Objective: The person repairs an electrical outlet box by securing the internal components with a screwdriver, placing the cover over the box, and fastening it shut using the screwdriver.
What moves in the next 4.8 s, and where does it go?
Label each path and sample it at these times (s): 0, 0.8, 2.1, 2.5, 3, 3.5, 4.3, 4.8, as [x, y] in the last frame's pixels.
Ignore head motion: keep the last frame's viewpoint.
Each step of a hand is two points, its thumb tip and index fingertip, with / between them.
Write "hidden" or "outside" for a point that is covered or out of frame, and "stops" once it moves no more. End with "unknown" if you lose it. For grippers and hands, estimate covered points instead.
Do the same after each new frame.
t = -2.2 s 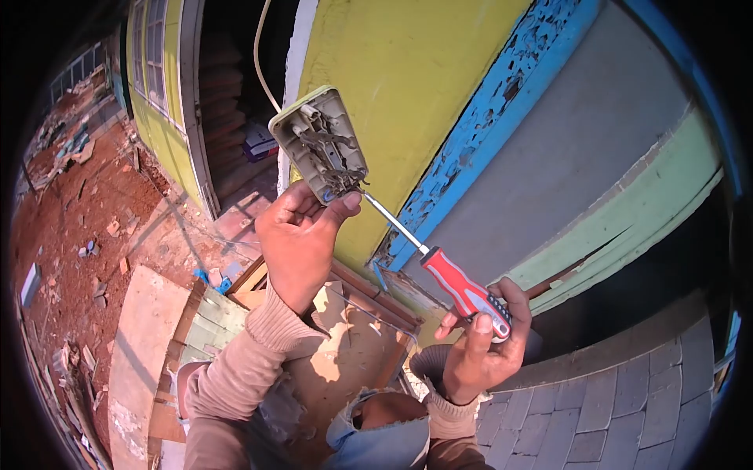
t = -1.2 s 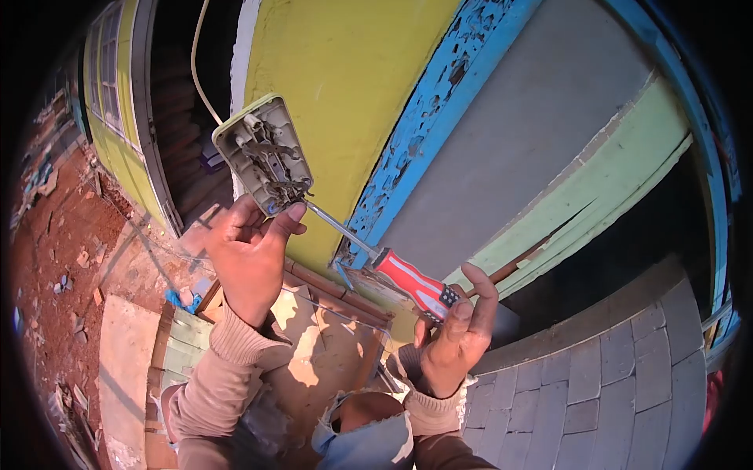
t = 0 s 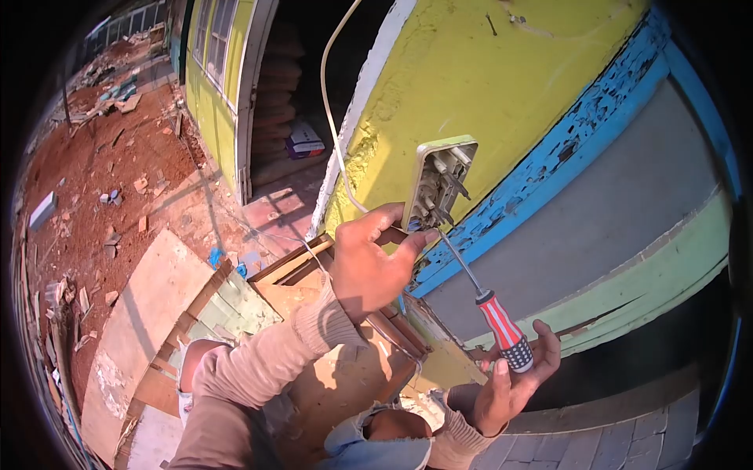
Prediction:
beige electrical outlet box with cord: [439, 183] [447, 194] [421, 170] [413, 164] [414, 164] [421, 169] stops
screwdriver with red flag-pattern handle: [492, 310] [496, 320] [497, 312] [500, 307] [495, 307] [508, 314] [501, 310] [501, 317]
right hand: [526, 361]/[548, 330] [524, 378]/[558, 350] [519, 370]/[572, 345] [530, 360]/[578, 334] [531, 355]/[565, 326] [541, 372]/[592, 351] [538, 362]/[574, 332] [529, 363]/[569, 343]

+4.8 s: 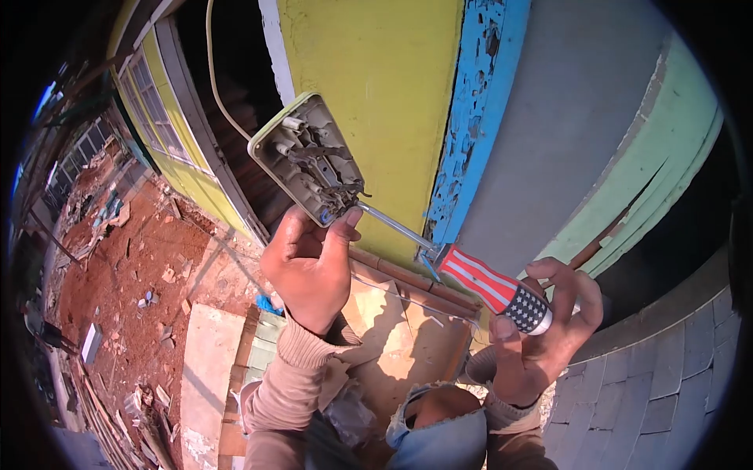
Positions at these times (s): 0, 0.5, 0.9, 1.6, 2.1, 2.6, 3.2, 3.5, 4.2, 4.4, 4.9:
beige electrical outlet box with cord: [307, 159] [316, 160] [316, 157] [323, 160] [306, 155] [333, 161] [350, 162] [333, 159] [368, 172] [373, 171] [382, 172]
screwdriver with red flag-pattern handle: [464, 267] [470, 267] [468, 266] [461, 263] [440, 257] [444, 259] [450, 261] [542, 277] [455, 244] [456, 249] [464, 256]
left hand: [347, 216]/[338, 203] [354, 217]/[343, 203] [352, 216]/[338, 204] [350, 216]/[339, 203] [337, 208]/[328, 193] [345, 217]/[341, 201] [350, 218]/[344, 207] [336, 213]/[330, 200] [364, 234]/[347, 214] [370, 236]/[354, 215] [378, 243]/[367, 223]
right hand: [516, 314]/[577, 264] [510, 314]/[594, 261] [507, 313]/[599, 267] [501, 315]/[568, 258] [478, 300]/[525, 244] [473, 305]/[533, 259] [467, 300]/[507, 265] [540, 334]/[576, 283] [463, 292]/[491, 261] [463, 292]/[491, 265] [468, 297]/[495, 281]

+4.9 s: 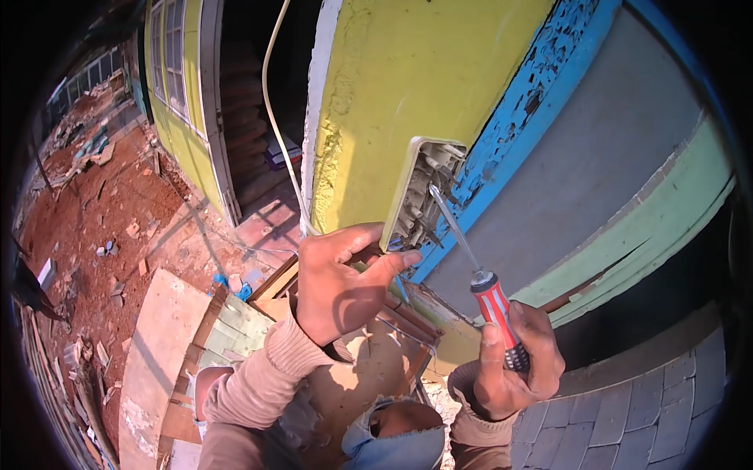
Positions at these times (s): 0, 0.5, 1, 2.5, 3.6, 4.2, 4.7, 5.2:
beige electrical outlet box with cord: [424, 194] [424, 195] [429, 202] [382, 201] [376, 207] [377, 202] [366, 189] [332, 174]
screwdriver with red flag-pattern handle: [487, 288] [484, 292] [489, 296] [451, 296] [467, 288] [456, 286] [482, 301] [469, 284]
left hand: [402, 258]/[396, 237] [403, 261]/[390, 245] [412, 264]/[399, 249] [339, 222]/[395, 195] [351, 254]/[374, 250] [334, 231]/[384, 215] [322, 205]/[384, 183] [275, 181]/[352, 160]
right hand: [484, 323]/[509, 313] [482, 328]/[507, 317] [489, 331]/[514, 315] [462, 329]/[480, 305] [497, 312]/[493, 295] [475, 316]/[488, 294] [470, 341]/[504, 309] [461, 322]/[480, 284]

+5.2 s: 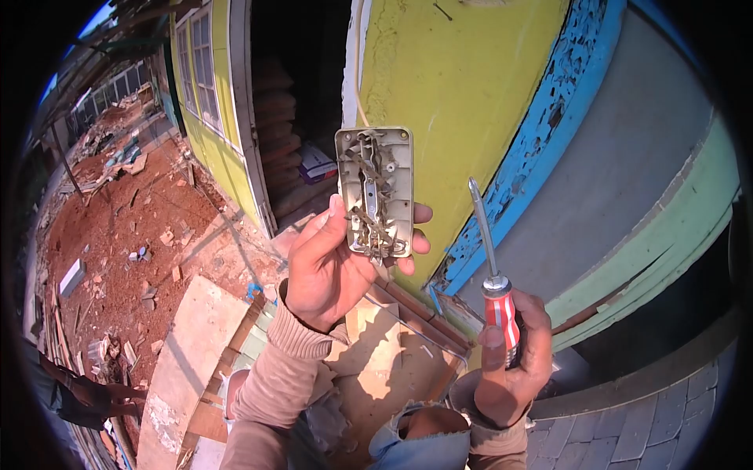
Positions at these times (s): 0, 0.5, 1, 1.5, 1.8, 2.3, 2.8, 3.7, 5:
beige electrical outlet box with cord: [375, 192] [387, 198] [396, 203] [406, 208] [404, 208] [407, 206] [409, 204] [425, 210] [414, 209]
screwdriver with red flag-pattern handle: [497, 290] [475, 290] [475, 280] [484, 283] [481, 279] [469, 312] [472, 305] [484, 312] [467, 307]
left hand: [324, 197]/[392, 179] [334, 200]/[395, 185] [343, 207]/[406, 202] [354, 219]/[405, 214] [344, 208]/[407, 208] [350, 212]/[409, 198] [365, 216]/[419, 225] [402, 248]/[417, 207] [373, 228]/[417, 205]
right hand: [489, 324]/[507, 291] [469, 318]/[488, 282] [472, 311]/[492, 273] [485, 318]/[504, 279] [482, 311]/[496, 275] [471, 348]/[496, 306] [472, 336]/[490, 303] [492, 341]/[503, 307] [468, 337]/[487, 301]

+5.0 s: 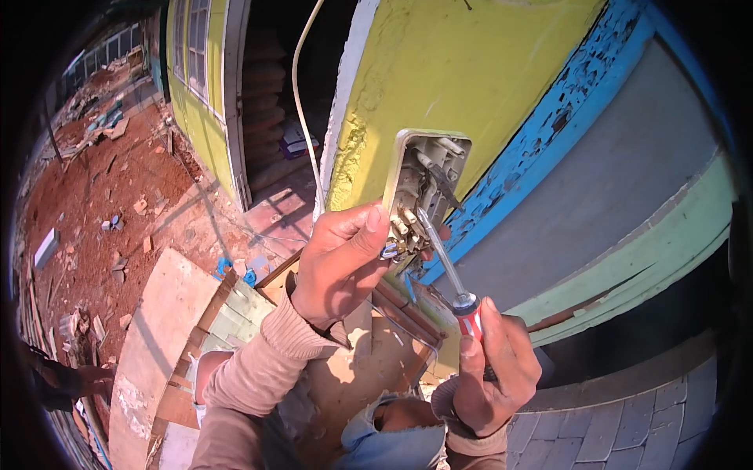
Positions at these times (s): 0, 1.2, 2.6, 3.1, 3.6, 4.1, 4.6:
beige electrical outlet box with cord: [424, 195] [394, 175] [360, 159] [372, 161] [357, 173] [348, 184] [323, 194]
screwdriver with red flag-pattern handle: [466, 305] [434, 313] [421, 312] [420, 308] [416, 314] [409, 314] [412, 328]
left hand: [380, 212]/[422, 191] [345, 178]/[409, 166] [322, 187]/[380, 146] [340, 196]/[387, 159] [322, 198]/[385, 157] [289, 201]/[388, 164] [233, 203]/[380, 159]
right hand: [466, 337]/[488, 300] [441, 348]/[447, 306] [424, 344]/[431, 311] [425, 344]/[428, 306] [424, 344]/[427, 310] [418, 337]/[419, 300] [427, 355]/[425, 318]

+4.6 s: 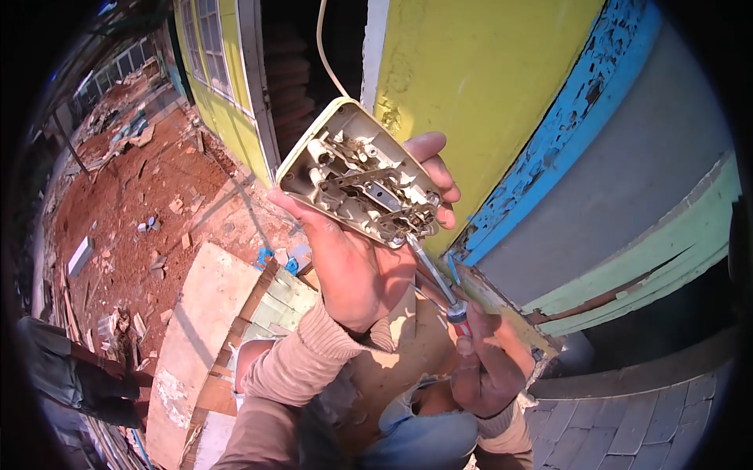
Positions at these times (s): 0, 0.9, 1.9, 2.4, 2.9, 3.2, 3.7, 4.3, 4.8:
beige electrical outlet box with cord: [359, 174] [374, 187] [389, 178] [403, 181] [420, 193] [424, 196] [425, 199] [440, 201] [431, 199]
screwdriver with red flag-pattern handle: [456, 310] [455, 311] [456, 293] [468, 295] [479, 279] [475, 279] [479, 274] [491, 273] [483, 278]
left hand: [265, 189]/[416, 135] [349, 186]/[421, 176] [349, 166]/[417, 163] [356, 166]/[423, 169] [361, 173]/[443, 189] [366, 174]/[448, 191] [380, 180]/[441, 192] [419, 202]/[421, 190] [380, 176]/[427, 197]
right hand: [472, 339]/[470, 300] [465, 338]/[467, 293] [472, 322]/[468, 282] [481, 323]/[479, 293] [486, 313]/[485, 309] [486, 307]/[489, 270] [491, 296]/[497, 265] [503, 296]/[507, 264] [498, 313]/[501, 266]

